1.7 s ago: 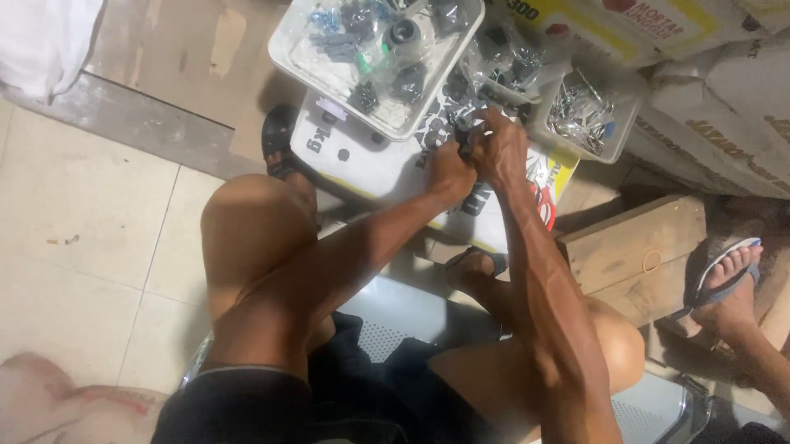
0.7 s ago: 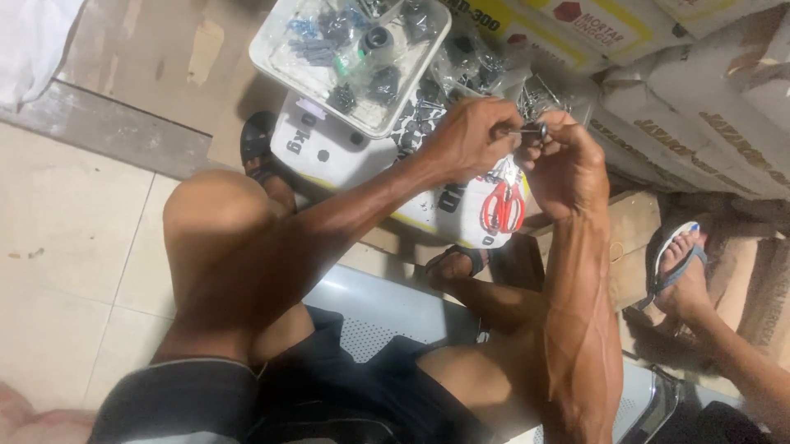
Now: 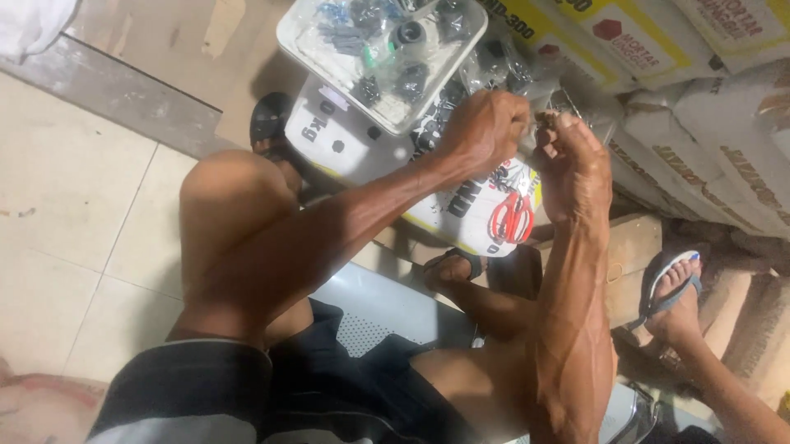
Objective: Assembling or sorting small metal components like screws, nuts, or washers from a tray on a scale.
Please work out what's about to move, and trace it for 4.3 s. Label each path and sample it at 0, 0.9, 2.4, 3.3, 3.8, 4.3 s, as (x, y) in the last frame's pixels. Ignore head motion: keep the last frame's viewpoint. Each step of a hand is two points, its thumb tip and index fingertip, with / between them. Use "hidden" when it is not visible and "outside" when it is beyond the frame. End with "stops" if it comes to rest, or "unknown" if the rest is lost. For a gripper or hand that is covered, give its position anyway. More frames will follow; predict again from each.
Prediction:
metal screw with washer: hidden hidden hidden (560, 120) (575, 120) (534, 126)
left hand: (515, 126)/(515, 143) (535, 113)/(531, 125) (455, 184)/(445, 173) (531, 140)/(538, 158) (538, 123)/(535, 142) (517, 111)/(520, 120)
right hand: (563, 116)/(549, 116) (543, 127)/(544, 129) (481, 160)/(482, 157) (562, 123)/(561, 114) (563, 129)/(574, 119) (535, 134)/(540, 128)

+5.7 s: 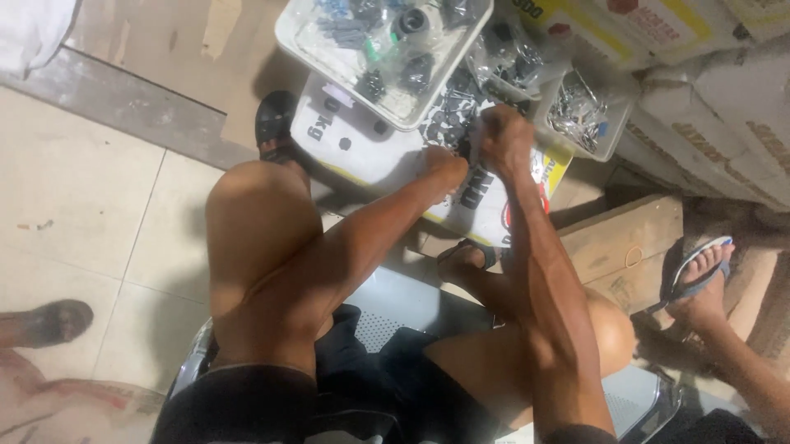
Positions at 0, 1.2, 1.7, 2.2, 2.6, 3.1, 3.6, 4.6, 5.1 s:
metal screw with washer: hidden (568, 110) (525, 115) (528, 118) (490, 138) hidden hidden hidden hidden
metal screw with washer: hidden hidden hidden hidden hidden hidden hidden (603, 102) (578, 112)
left hand: (458, 167)/(450, 162) (538, 129)/(541, 139) (515, 121)/(517, 128) (518, 116)/(521, 116) (479, 137)/(480, 145) (458, 147)/(464, 153) (570, 95)/(569, 105) (566, 111)/(551, 137) (539, 120)/(538, 145)
right hand: (480, 131)/(477, 122) (578, 113)/(573, 102) (535, 122)/(529, 123) (538, 116)/(539, 120) (504, 135)/(503, 142) (484, 138)/(477, 129) (511, 159)/(511, 157) (607, 110)/(614, 105) (565, 121)/(573, 111)

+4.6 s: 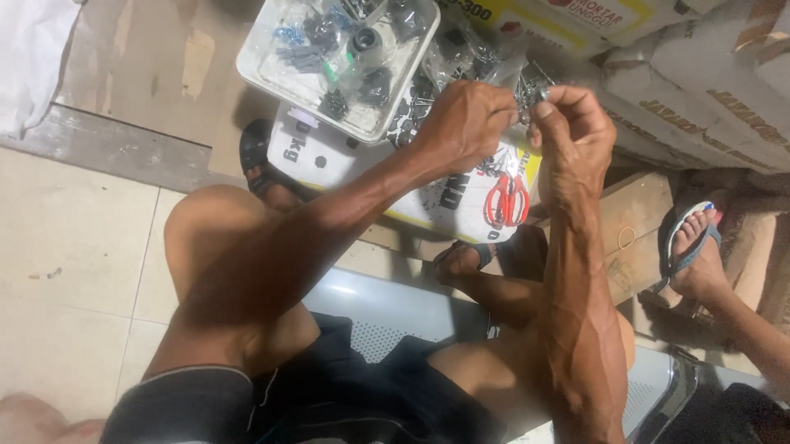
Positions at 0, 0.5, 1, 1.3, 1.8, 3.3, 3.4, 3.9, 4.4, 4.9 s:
metal screw with washer: (538, 96) (518, 109) (499, 115) (506, 121) hidden hidden hidden hidden hidden hidden
metal screw with washer: hidden hidden hidden hidden hidden (494, 113) (494, 111) (487, 116) (467, 136) hidden
left hand: (509, 108)/(500, 135) (486, 120)/(489, 143) (486, 105)/(486, 114) (442, 128)/(440, 132) (435, 139)/(435, 147) (476, 134)/(473, 143) (491, 123)/(481, 121) (483, 113)/(476, 122) (432, 137)/(431, 142) (441, 136)/(440, 140)
right hand: (539, 105)/(546, 98) (504, 119)/(511, 109) (487, 120)/(496, 106) (493, 123)/(502, 113) (465, 139)/(460, 127) (499, 109)/(500, 108) (501, 107)/(504, 101) (487, 126)/(497, 122) (454, 139)/(453, 131) (479, 169)/(475, 162)

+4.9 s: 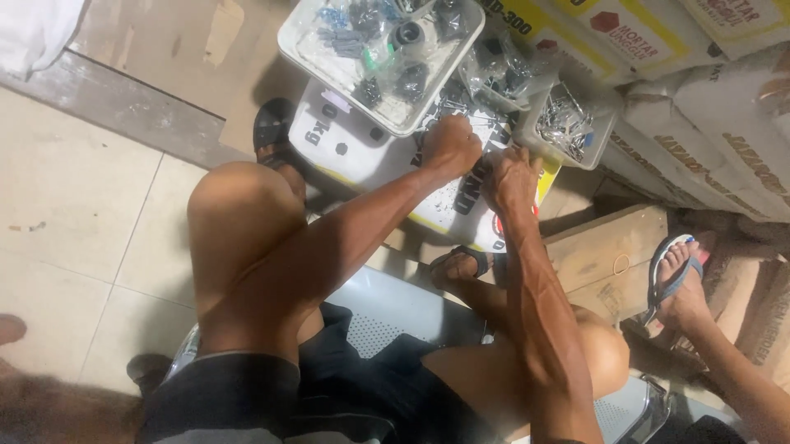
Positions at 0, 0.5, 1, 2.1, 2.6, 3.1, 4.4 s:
metal screw: hidden (515, 132) (522, 128) hidden (501, 142) hidden hidden
round metal washer: hidden (547, 128) (529, 120) hidden (513, 146) hidden hidden
left hand: (467, 138)/(464, 142) (515, 138)/(519, 143) (515, 135)/(514, 144) (477, 113)/(480, 118) (462, 137)/(461, 147) (508, 107)/(514, 112) (539, 118)/(547, 128)
right hand: (494, 177)/(490, 170) (552, 132)/(552, 117) (537, 119)/(534, 109) (533, 121)/(530, 127) (512, 151)/(508, 142) (500, 172)/(503, 168) (558, 112)/(559, 116)

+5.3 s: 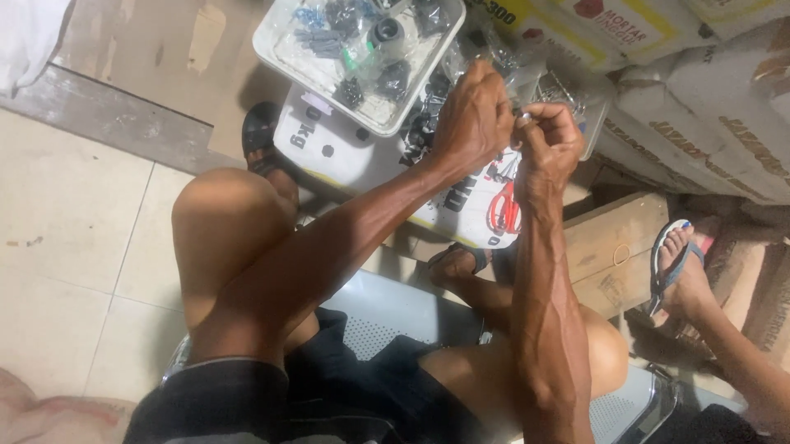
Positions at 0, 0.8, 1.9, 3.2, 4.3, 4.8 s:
metal screw with washer: hidden hidden (549, 112) (504, 123) hidden hidden
left hand: (501, 104)/(502, 111) (434, 144)/(433, 147) (538, 133)/(541, 135) (485, 97)/(489, 81) (455, 156)/(455, 149) (508, 147)/(525, 136)
right hand: (524, 119)/(529, 115) (501, 154)/(502, 143) (559, 110)/(555, 105) (514, 130)/(512, 132) (507, 176)/(496, 172) (538, 146)/(540, 136)

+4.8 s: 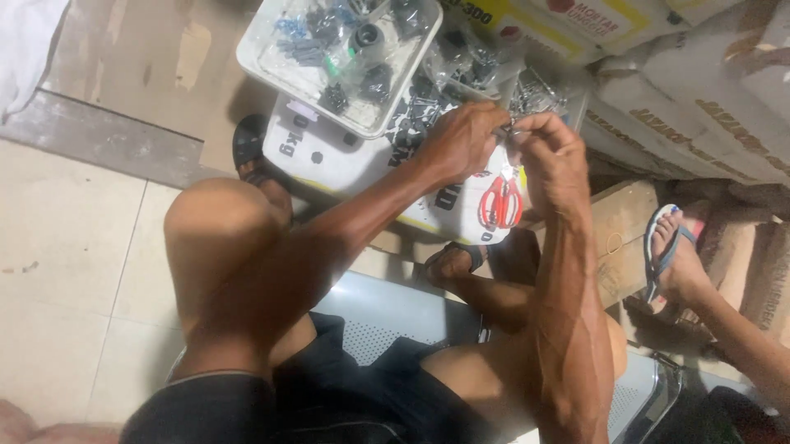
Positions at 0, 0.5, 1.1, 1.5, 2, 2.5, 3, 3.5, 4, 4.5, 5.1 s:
metal screw with washer: (509, 128) (545, 99) (524, 115) (506, 110) (456, 141) hidden hidden hidden hidden hidden hidden
metal screw with washer: hidden hidden hidden hidden hidden hidden (530, 139) (535, 115) (519, 115) (506, 120) (484, 138)
left hand: (488, 141)/(505, 129) (518, 121)/(521, 142) (497, 123)/(494, 145) (496, 106)/(496, 120) (431, 143)/(424, 148) (424, 151)/(425, 157) (503, 145)/(521, 144) (512, 131)/(515, 146) (499, 122)/(501, 126) (495, 114)/(489, 123) (428, 161)/(425, 158)
right hand: (516, 136)/(517, 127) (550, 98)/(537, 97) (543, 111)/(533, 107) (513, 115)/(513, 111) (449, 145)/(451, 137) (482, 172)/(485, 171) (546, 141)/(538, 128) (537, 111)/(536, 106) (532, 123)/(530, 119) (517, 126)/(518, 122) (481, 140)/(482, 138)

